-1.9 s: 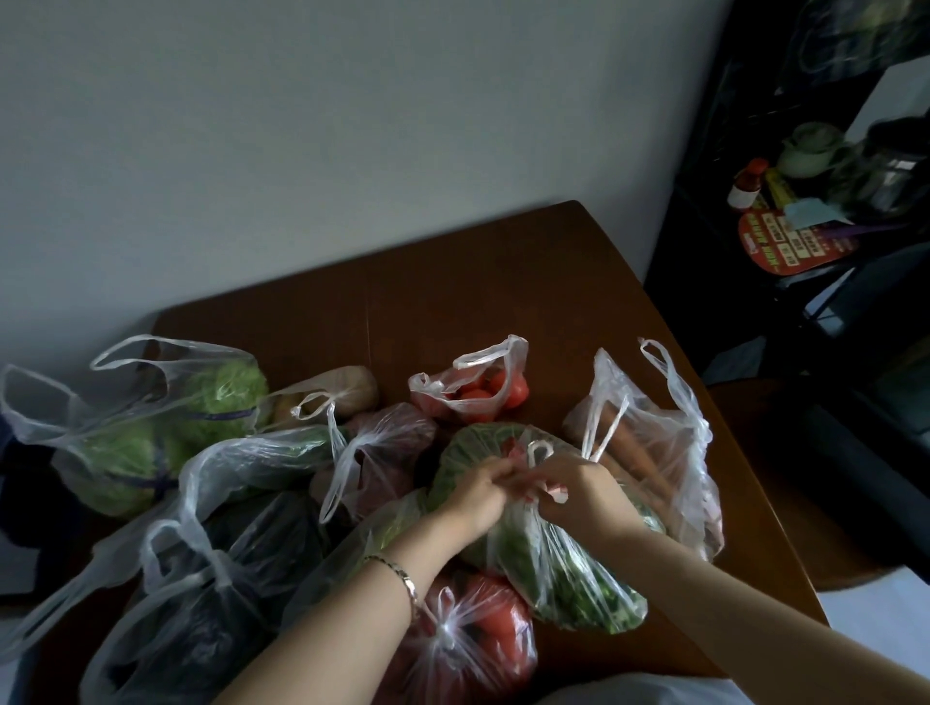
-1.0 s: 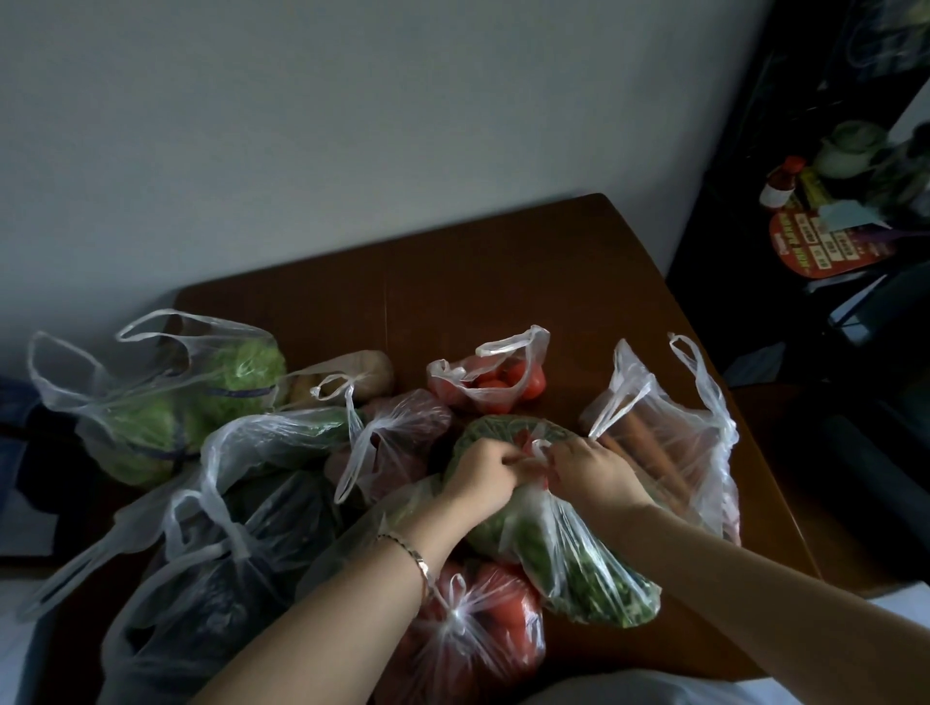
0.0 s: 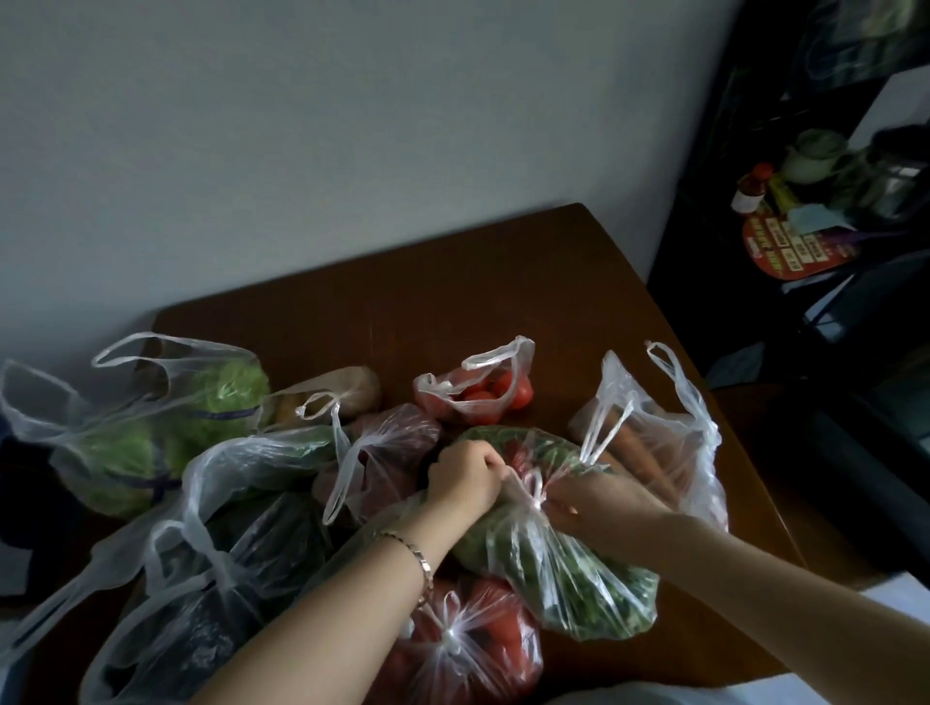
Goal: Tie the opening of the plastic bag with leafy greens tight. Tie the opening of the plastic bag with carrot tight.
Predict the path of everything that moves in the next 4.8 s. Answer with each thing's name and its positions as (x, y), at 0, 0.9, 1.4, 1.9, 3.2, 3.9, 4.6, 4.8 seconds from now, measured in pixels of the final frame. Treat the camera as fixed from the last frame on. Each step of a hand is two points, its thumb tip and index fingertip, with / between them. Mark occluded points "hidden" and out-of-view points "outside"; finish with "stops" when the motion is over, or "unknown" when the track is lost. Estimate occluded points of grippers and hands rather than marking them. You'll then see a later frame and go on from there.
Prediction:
plastic bag of carrots: (657, 454) (682, 423) (703, 424) (705, 420) (708, 442) (700, 454) (691, 420) (684, 413)
left hand: (507, 461)/(506, 469) (556, 296)/(560, 316) (593, 310)/(602, 325) (645, 325)/(657, 337) (696, 381)/(683, 361) (691, 404)/(695, 404) (641, 350)/(649, 354) (594, 330)/(602, 345)
right hand: (542, 501)/(561, 518) (782, 318)/(737, 368) (768, 322)/(771, 334) (768, 351)/(736, 332) (707, 373)/(684, 364) (695, 371)/(690, 396) (703, 360)/(692, 364) (729, 354)/(734, 385)

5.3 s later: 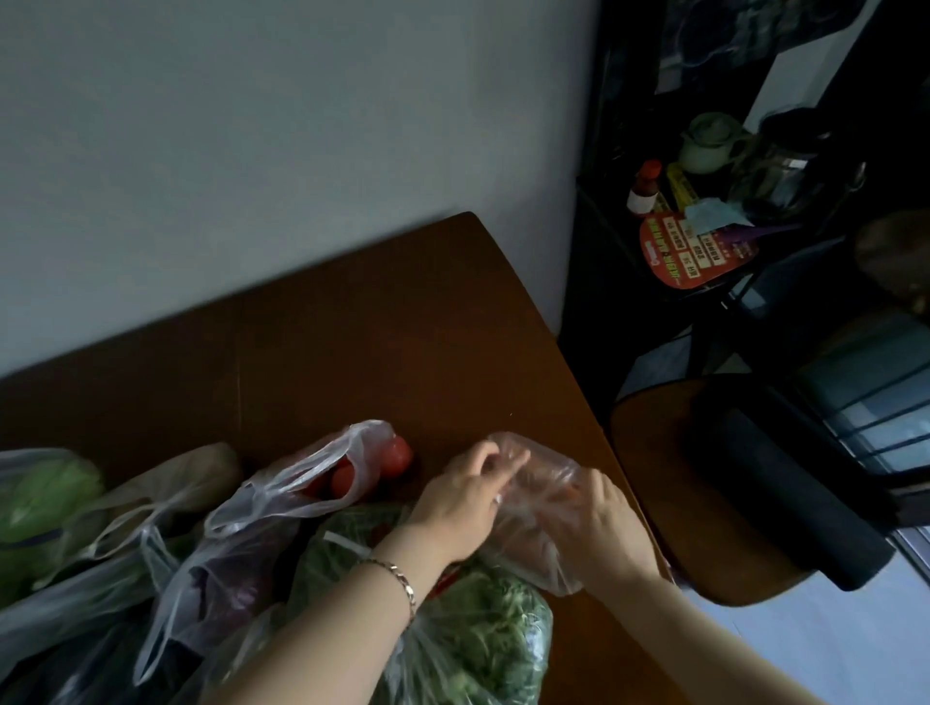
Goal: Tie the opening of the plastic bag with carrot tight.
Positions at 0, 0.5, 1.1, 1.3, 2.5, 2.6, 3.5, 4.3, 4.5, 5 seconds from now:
plastic bag of carrots: (535, 512) (529, 504) (529, 511) (543, 517) (521, 533) (514, 526) (531, 517) (530, 522) (529, 521) (536, 530)
left hand: (496, 488)/(528, 445) (485, 506)/(522, 451) (432, 408)/(445, 442) (487, 430)/(510, 475) (514, 414)/(543, 466) (521, 406)/(550, 442) (530, 479)/(530, 482) (518, 492)/(512, 491) (520, 490)/(515, 490) (516, 488)/(521, 490)
right hand: (541, 501)/(563, 483) (526, 509)/(552, 524) (582, 460)/(561, 446) (594, 450)/(577, 432) (529, 496)/(521, 519) (527, 505)/(535, 528) (530, 471)/(549, 462) (542, 512)/(511, 490) (541, 502)/(525, 491) (550, 516)/(557, 505)

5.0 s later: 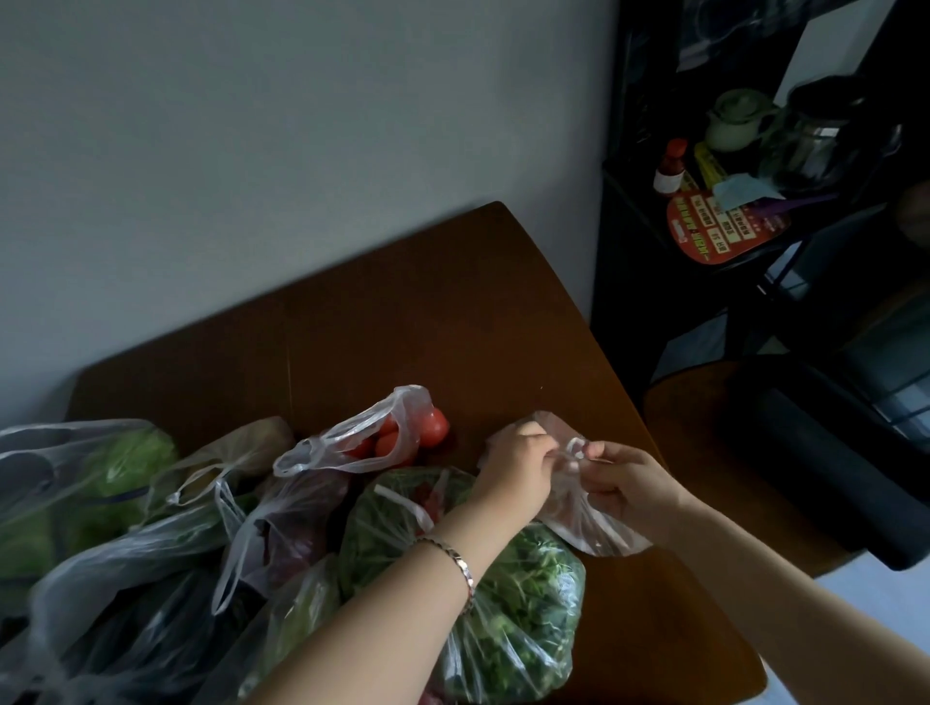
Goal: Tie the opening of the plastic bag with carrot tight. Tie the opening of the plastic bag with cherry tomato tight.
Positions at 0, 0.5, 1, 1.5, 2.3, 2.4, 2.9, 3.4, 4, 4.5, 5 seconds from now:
plastic bag of carrots: (567, 491) (562, 494) (556, 491) (311, 434) stops
plastic bag of cherry tomatoes: (381, 435) (381, 435) (381, 435) (381, 435) (326, 459) (323, 458) (351, 447) (388, 442) (407, 438) (400, 437) (387, 427)
left hand: (546, 446)/(551, 449) (544, 456)/(553, 453) (529, 462)/(543, 463) (351, 447)/(353, 403) (233, 405)/(262, 444) (250, 406)/(254, 438) (337, 400)/(334, 388) (388, 395)/(379, 385) (402, 407)/(390, 412) (393, 394)/(399, 396) (354, 397)/(357, 401)
right hand: (580, 472)/(585, 459) (568, 468)/(564, 463) (561, 493)/(571, 517) (430, 414)/(414, 352) (421, 394)/(413, 429) (420, 393)/(410, 425) (381, 379)/(360, 390) (391, 403)/(374, 395) (423, 381)/(414, 401) (402, 419)/(377, 403) (392, 402)/(396, 429)

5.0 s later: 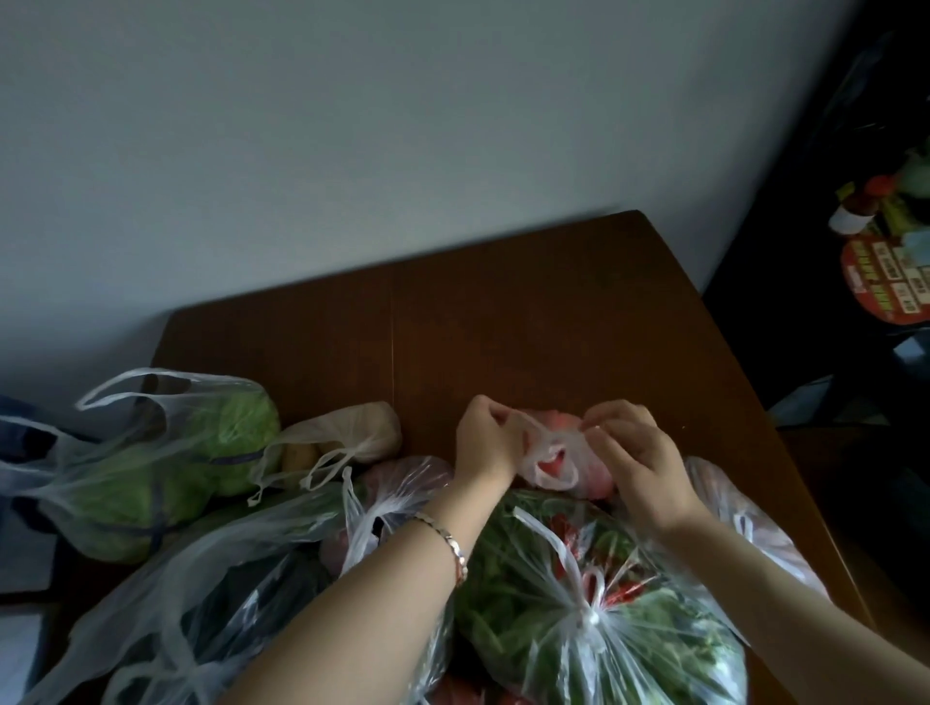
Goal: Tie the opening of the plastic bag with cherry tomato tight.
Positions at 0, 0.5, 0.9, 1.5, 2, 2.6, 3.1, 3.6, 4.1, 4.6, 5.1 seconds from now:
left hand: (505, 407)/(508, 412) (448, 429)/(470, 419) (538, 443)/(566, 450) (525, 401)/(576, 429) (528, 372)/(558, 388) (550, 436)/(547, 435) (548, 438)/(540, 438) (549, 449)/(545, 449) (544, 447)/(546, 451) (553, 454)/(551, 450) (528, 456)/(539, 457)
right hand: (586, 430)/(580, 460) (653, 458)/(655, 476) (594, 376)/(583, 397) (552, 441)/(544, 438) (543, 460)/(546, 472) (560, 432)/(555, 441) (557, 453)/(541, 433) (556, 454)/(547, 447) (559, 463)/(569, 450) (563, 463)/(561, 458) (576, 477)/(576, 486)

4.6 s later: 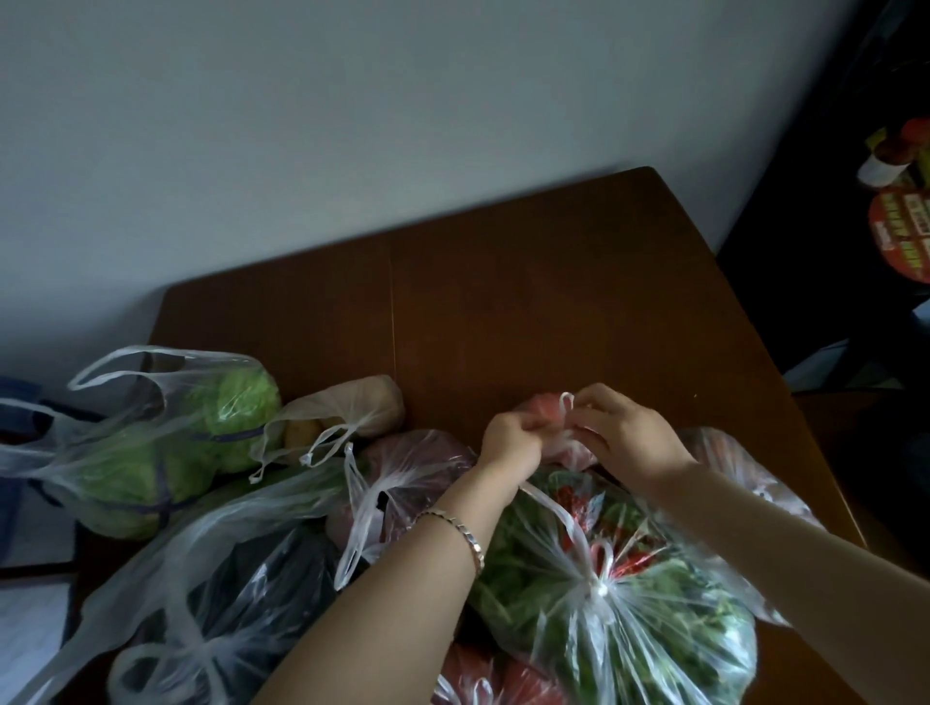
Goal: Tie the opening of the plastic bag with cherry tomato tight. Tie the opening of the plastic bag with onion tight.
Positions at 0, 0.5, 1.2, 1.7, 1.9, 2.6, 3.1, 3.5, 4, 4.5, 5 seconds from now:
plastic bag of red onions: (400, 490) (400, 490) (338, 593) (197, 620) (174, 628) outside (251, 642) (251, 637) (242, 644) (230, 649) (236, 642)
left hand: (560, 426)/(557, 421) (534, 428)/(545, 429) (385, 530)/(372, 538) (333, 497)/(351, 540) (283, 496)/(309, 543) (306, 530)/(295, 560) (366, 540)/(365, 520) (379, 556)/(376, 528) (391, 545)/(374, 555) (361, 548)/(342, 563) (353, 542)/(346, 552)
right hand: (571, 435)/(568, 429) (584, 448)/(584, 458) (421, 519)/(402, 497) (388, 485)/(392, 497) (447, 468)/(439, 520) (349, 601)/(370, 605) (390, 513)/(373, 496) (384, 549)/(356, 544) (405, 509)/(391, 540) (364, 560)/(352, 545) (388, 556)/(353, 559)

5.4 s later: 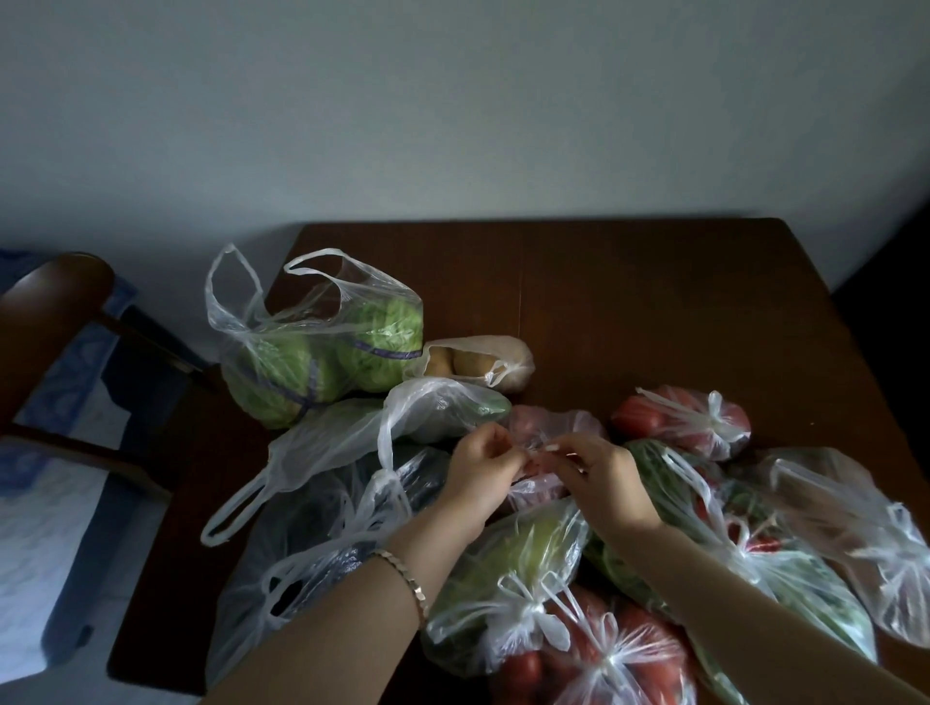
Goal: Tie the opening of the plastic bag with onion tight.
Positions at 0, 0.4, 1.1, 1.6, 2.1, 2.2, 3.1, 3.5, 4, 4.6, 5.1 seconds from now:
left hand: (523, 450)/(520, 455) (468, 418)/(464, 424) (527, 436)/(551, 453) (509, 407)/(541, 420) (532, 401)/(547, 399) (531, 407)/(537, 388) (527, 441)/(517, 438) (527, 444)/(522, 445) (526, 444)/(523, 447) (525, 450)/(523, 451) (521, 390)/(524, 403)
right hand: (538, 452)/(543, 450) (572, 411)/(553, 432) (557, 387)/(550, 412) (530, 440)/(519, 439) (526, 458)/(526, 467) (520, 452)/(526, 473) (525, 445)/(526, 419) (528, 446)/(522, 437) (531, 455)/(530, 450) (539, 463)/(542, 468) (548, 428)/(544, 420)

